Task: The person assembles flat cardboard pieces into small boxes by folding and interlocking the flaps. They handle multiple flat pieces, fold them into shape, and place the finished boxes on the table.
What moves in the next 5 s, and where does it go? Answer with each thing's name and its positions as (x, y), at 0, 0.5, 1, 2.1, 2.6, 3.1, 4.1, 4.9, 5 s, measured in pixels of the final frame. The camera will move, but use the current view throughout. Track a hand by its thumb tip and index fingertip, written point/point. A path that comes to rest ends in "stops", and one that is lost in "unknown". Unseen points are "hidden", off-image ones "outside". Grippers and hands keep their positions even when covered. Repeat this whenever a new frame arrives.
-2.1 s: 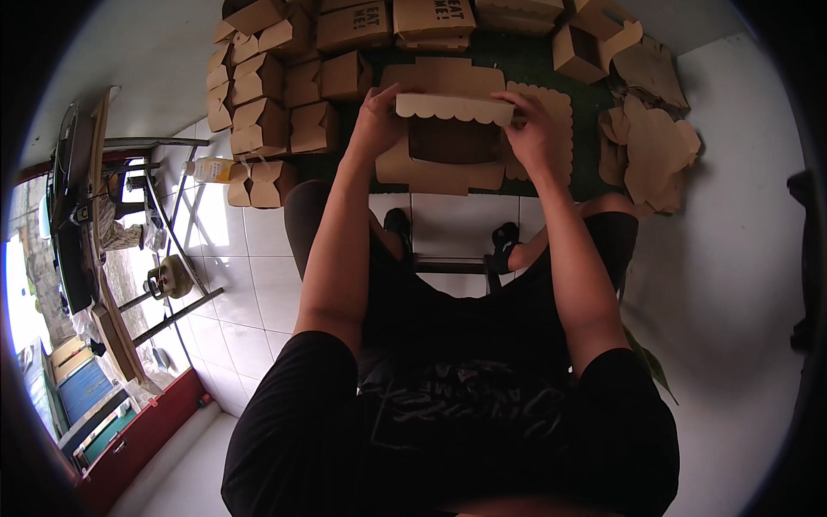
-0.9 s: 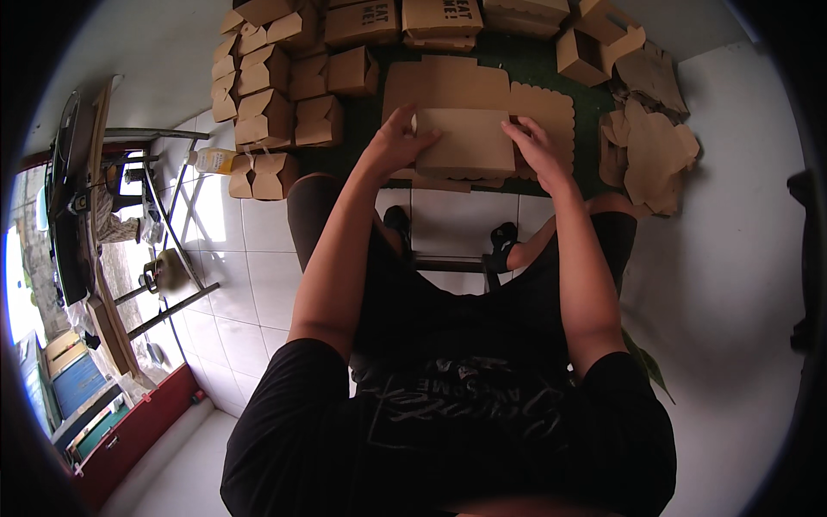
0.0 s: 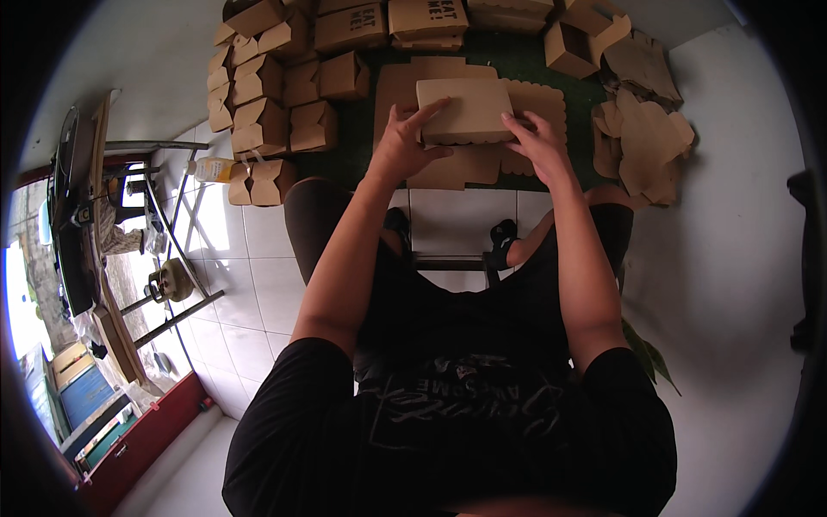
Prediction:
cardboard box with scalloped lid: (464, 111) (468, 105) (468, 103) (467, 101) (457, 101) (480, 104) (472, 116) (492, 86) (498, 70)
left hand: (447, 152)/(448, 100) (445, 139)/(435, 88) (447, 130)/(424, 84) (431, 101)/(425, 99) (425, 88)/(400, 82) (442, 118)/(396, 71) (423, 101)/(416, 87) (469, 121)/(447, 72) (478, 107)/(463, 62)
right hand: (502, 114)/(506, 114) (502, 116)/(509, 113) (506, 115)/(503, 112) (517, 105)/(512, 105) (512, 104)/(504, 95) (543, 112)/(520, 102) (525, 106)/(513, 107) (529, 98)/(526, 96) (534, 83)/(533, 82)

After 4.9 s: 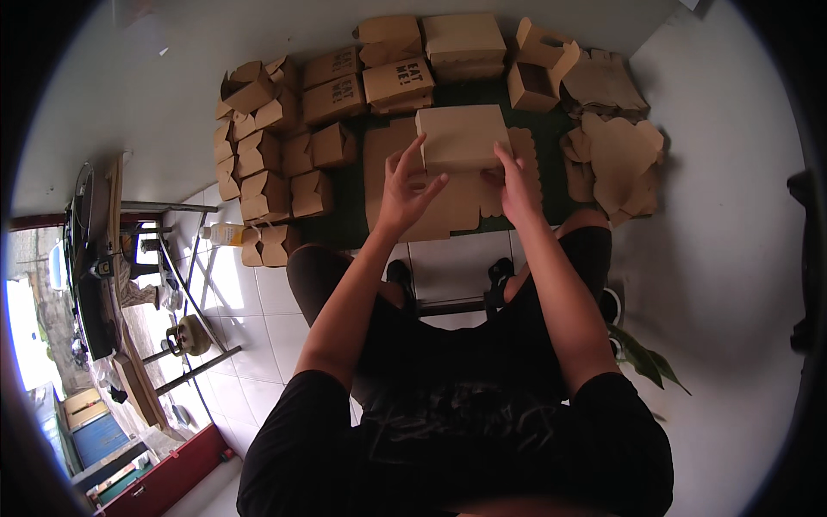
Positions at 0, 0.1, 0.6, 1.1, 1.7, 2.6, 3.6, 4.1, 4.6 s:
cardboard box with scalloped lid: (463, 138) (467, 122) (474, 104) (475, 95) stops
left hand: (445, 176)/(420, 133) (452, 161)/(434, 121) (455, 133)/(444, 103) (456, 125)/(444, 95) (452, 132)/(439, 108) (446, 156)/(442, 131) (446, 183)/(450, 155) (401, 237)/(395, 202) (426, 262)/(444, 219)
right hand: (497, 143)/(497, 141) (501, 128)/(502, 125) (497, 106)/(504, 107) (498, 104)/(506, 107) (502, 126)/(513, 126) (473, 118)/(467, 98) (523, 97)/(539, 82) (532, 94)/(548, 77) (461, 254)/(453, 224)

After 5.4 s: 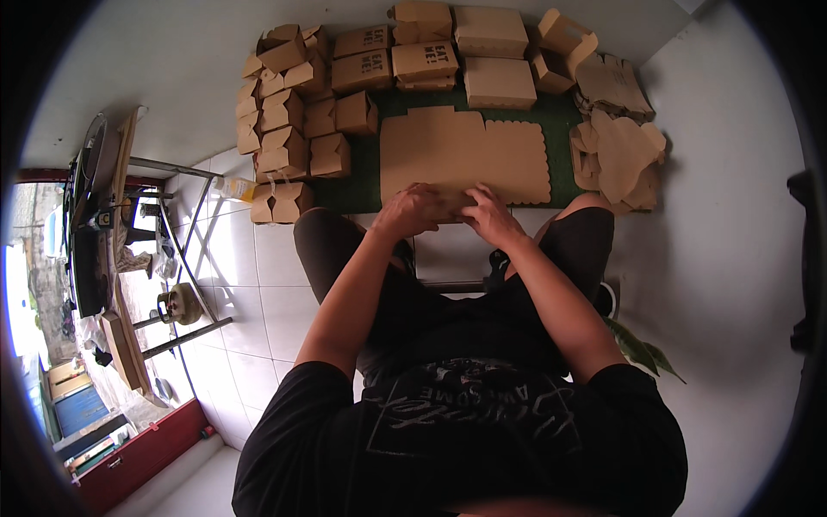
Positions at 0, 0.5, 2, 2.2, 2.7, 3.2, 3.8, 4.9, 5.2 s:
left hand: (433, 228)/(443, 202) (423, 196)/(424, 188) (417, 226)/(414, 209) (424, 233)/(416, 211) (429, 230)/(423, 209) (427, 226)/(419, 206) (439, 193)/(434, 184) (484, 179)/(483, 147) (483, 179)/(482, 145)
right hand: (464, 220)/(460, 212) (464, 199)/(462, 191) (524, 180)/(545, 174) (529, 179)/(542, 176) (528, 174)/(539, 169) (513, 179)/(516, 172) (539, 172)/(538, 168) (527, 165)/(522, 153) (547, 154)/(529, 149)

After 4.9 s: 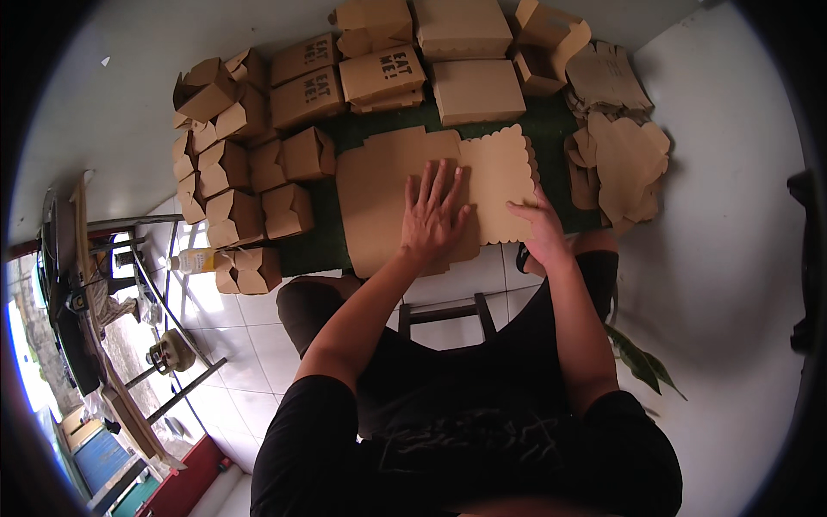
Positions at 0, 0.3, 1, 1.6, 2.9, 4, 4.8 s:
flat scalloped cardboard box blank: (441, 194) (441, 195) (439, 196) (429, 197) stops
left hand: (467, 208)/(463, 171) (466, 207)/(462, 168) (464, 200)/(461, 163) (447, 215)/(441, 187) (435, 194)/(440, 163) (455, 197)/(456, 162) (454, 195)/(452, 160)
right hand: (517, 192)/(510, 174) (540, 178)/(518, 169) (516, 199)/(502, 185) (458, 197)/(453, 162) (462, 189)/(460, 156) (473, 253)/(476, 224) (455, 189)/(463, 158)

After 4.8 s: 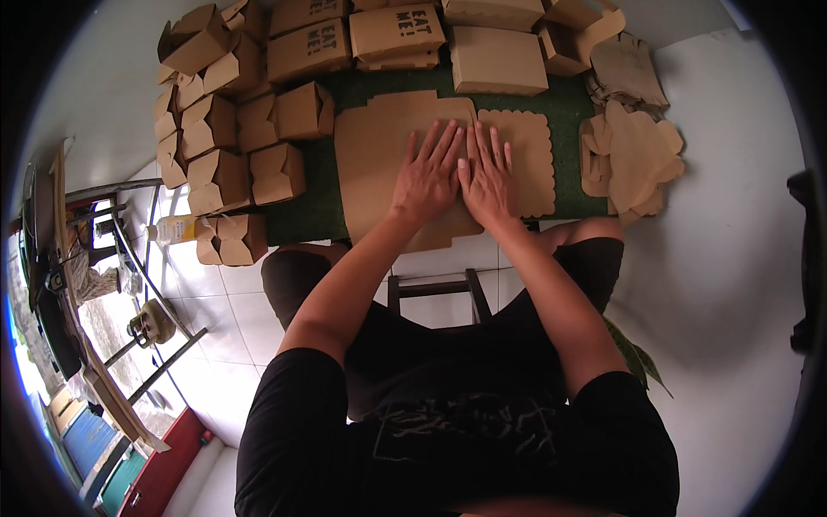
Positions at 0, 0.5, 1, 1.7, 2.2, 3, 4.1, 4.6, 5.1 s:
flat scalloped cardboard box blank: (428, 167) (428, 167) (428, 167) (426, 168) (423, 169) (440, 166) (446, 166) (449, 165) (465, 172)
left hand: (460, 167)/(461, 129) (460, 168)/(460, 130) (461, 168)/(461, 130) (460, 167)/(461, 131) (379, 144)/(378, 118) (439, 174)/(449, 140) (437, 181)/(438, 133) unknown
right hand: (462, 160)/(473, 129) (464, 196)/(479, 166) (474, 222)/(485, 197) (469, 144)/(475, 115) (446, 193)/(468, 151) (528, 176)/(540, 161) (577, 182)/(538, 175) (496, 197)/(498, 190) (525, 196)/(525, 186)

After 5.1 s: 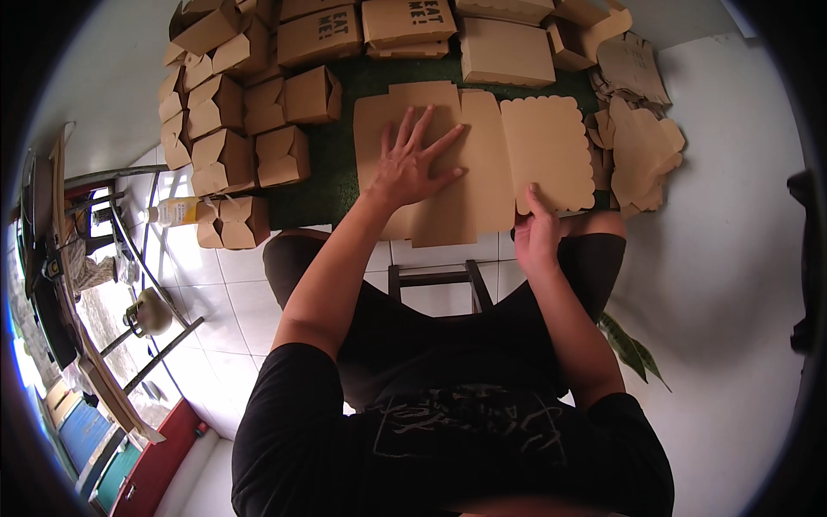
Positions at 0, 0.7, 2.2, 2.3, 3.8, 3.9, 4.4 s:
flat scalloped cardboard box blank: (470, 160) (480, 161) (442, 155) (441, 155) (419, 158) stops
left hand: (458, 171)/(460, 126) (468, 175)/(474, 138) (461, 176)/(460, 150) (457, 177)/(457, 153) (461, 154)/(472, 125) stops
right hand: (530, 186)/(529, 177) (526, 187)/(518, 179) (473, 200)/(490, 159) (470, 201)/(488, 159) (446, 218)/(451, 166) (453, 213)/(452, 170) (475, 198)/(476, 165)

